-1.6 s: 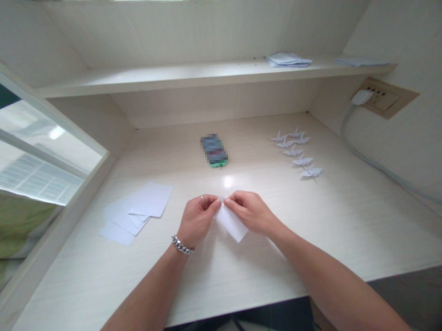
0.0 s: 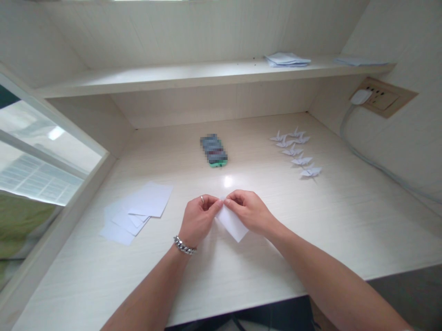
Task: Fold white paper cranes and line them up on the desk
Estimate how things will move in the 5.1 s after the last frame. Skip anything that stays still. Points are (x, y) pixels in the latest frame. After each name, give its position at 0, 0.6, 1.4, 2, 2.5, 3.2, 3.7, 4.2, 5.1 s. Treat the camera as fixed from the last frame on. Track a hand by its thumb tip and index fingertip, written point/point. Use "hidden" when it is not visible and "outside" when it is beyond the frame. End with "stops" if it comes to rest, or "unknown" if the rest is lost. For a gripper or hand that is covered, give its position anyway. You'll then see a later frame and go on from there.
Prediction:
folded white paper sheet: (233, 221) (233, 221) (231, 211) (232, 207) (217, 197) (211, 194) (211, 193) (227, 202) (228, 202)
left hand: (225, 201)/(222, 207) (226, 202)/(222, 208) (225, 198)/(222, 210) (211, 189)/(215, 205) (215, 192)/(214, 194) (206, 188)/(202, 196) (207, 188)/(203, 196) (222, 205)/(227, 207) (224, 201)/(220, 209)
right hand: (225, 201)/(224, 207) (226, 201)/(224, 208) (231, 192)/(228, 197) (233, 189)/(230, 192) (223, 203)/(220, 199) (224, 202)/(222, 199) (222, 201)/(221, 202) (238, 182)/(233, 179) (225, 195)/(227, 201)

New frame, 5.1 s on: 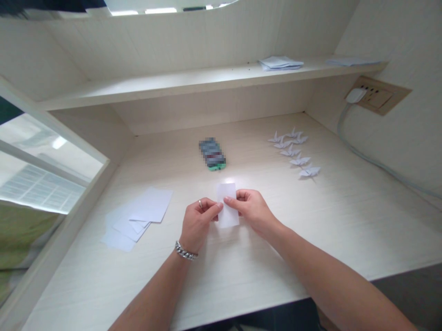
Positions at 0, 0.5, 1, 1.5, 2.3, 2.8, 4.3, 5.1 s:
folded white paper sheet: (227, 205) (223, 201) (221, 207) (228, 217) (230, 220) (232, 222) (224, 220) (226, 212)
left hand: (223, 205)/(219, 213) (219, 201)/(216, 209) (215, 199)/(212, 205) (218, 201)/(216, 207) (220, 201)/(219, 206) (223, 203)/(219, 207) (216, 195)/(213, 208) (223, 200)/(218, 212)
right hand: (223, 199)/(226, 205) (219, 203)/(222, 208) (218, 215)/(222, 217) (222, 202)/(225, 205) (224, 198)/(227, 206) (225, 198)/(227, 206) (222, 198)/(224, 207) (225, 198)/(229, 201)

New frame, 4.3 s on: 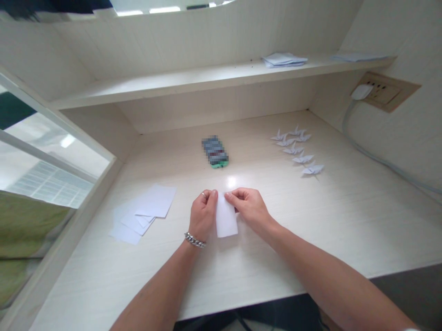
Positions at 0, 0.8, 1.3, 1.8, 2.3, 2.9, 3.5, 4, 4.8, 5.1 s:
folded white paper sheet: (226, 215) (228, 208) (229, 207) (232, 201) (225, 207) (231, 209) (229, 195) (227, 195) (225, 212) (224, 218)
left hand: (218, 191)/(216, 204) (225, 196)/(220, 208) (223, 197)/(220, 200) (222, 192)/(221, 196) (218, 198)/(214, 200) (226, 202)/(228, 208) (224, 196)/(223, 202) (219, 197)/(217, 198) (229, 205)/(226, 201) (231, 207)/(229, 203)
right hand: (225, 194)/(226, 202) (227, 194)/(231, 197) (231, 195)/(233, 200) (237, 191)/(237, 194) (248, 198)/(246, 202) (233, 195)/(233, 199) (236, 184)/(236, 185) (238, 191)/(239, 192) (235, 199)/(234, 198) (234, 205)/(233, 202)

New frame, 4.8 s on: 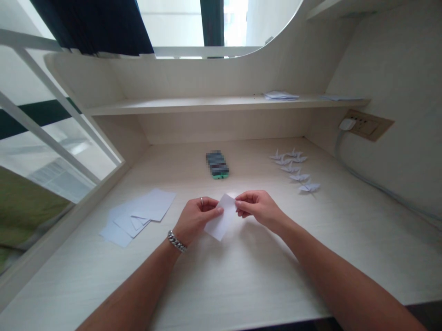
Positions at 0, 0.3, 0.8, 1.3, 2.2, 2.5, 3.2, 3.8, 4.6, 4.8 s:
folded white paper sheet: (222, 217) (221, 223) (217, 225) (219, 223) (222, 226) (222, 226) (221, 225) (221, 222) stops
right hand: (233, 204)/(232, 205) (231, 210)/(231, 208) (235, 210)/(231, 205) (237, 204)/(232, 203) (230, 216)/(227, 210) (229, 217)/(226, 212) (229, 220)/(226, 213) (229, 217)/(228, 210) (229, 215)/(231, 204) (229, 212)/(231, 203)

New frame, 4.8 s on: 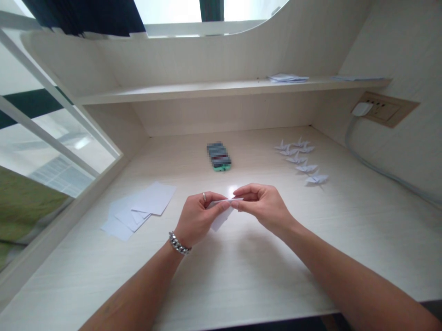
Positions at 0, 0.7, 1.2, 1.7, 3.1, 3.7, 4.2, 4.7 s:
left hand: (232, 203)/(229, 204) (230, 204)/(228, 206) (230, 205)/(228, 206) (228, 204)/(226, 206) (231, 206)/(230, 207) (231, 204)/(227, 211) stops
right hand: (231, 206)/(233, 196) (231, 206)/(233, 199) (231, 209)/(234, 199) (232, 208)/(233, 198) (229, 206)/(230, 205) stops

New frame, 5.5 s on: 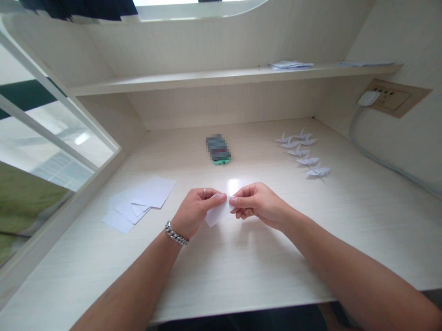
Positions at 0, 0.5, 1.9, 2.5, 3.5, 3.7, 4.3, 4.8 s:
right hand: (228, 201)/(232, 208) (228, 199)/(231, 207) (229, 197)/(231, 208) (240, 179)/(235, 200) (227, 198)/(234, 211) (228, 200)/(232, 208) stops

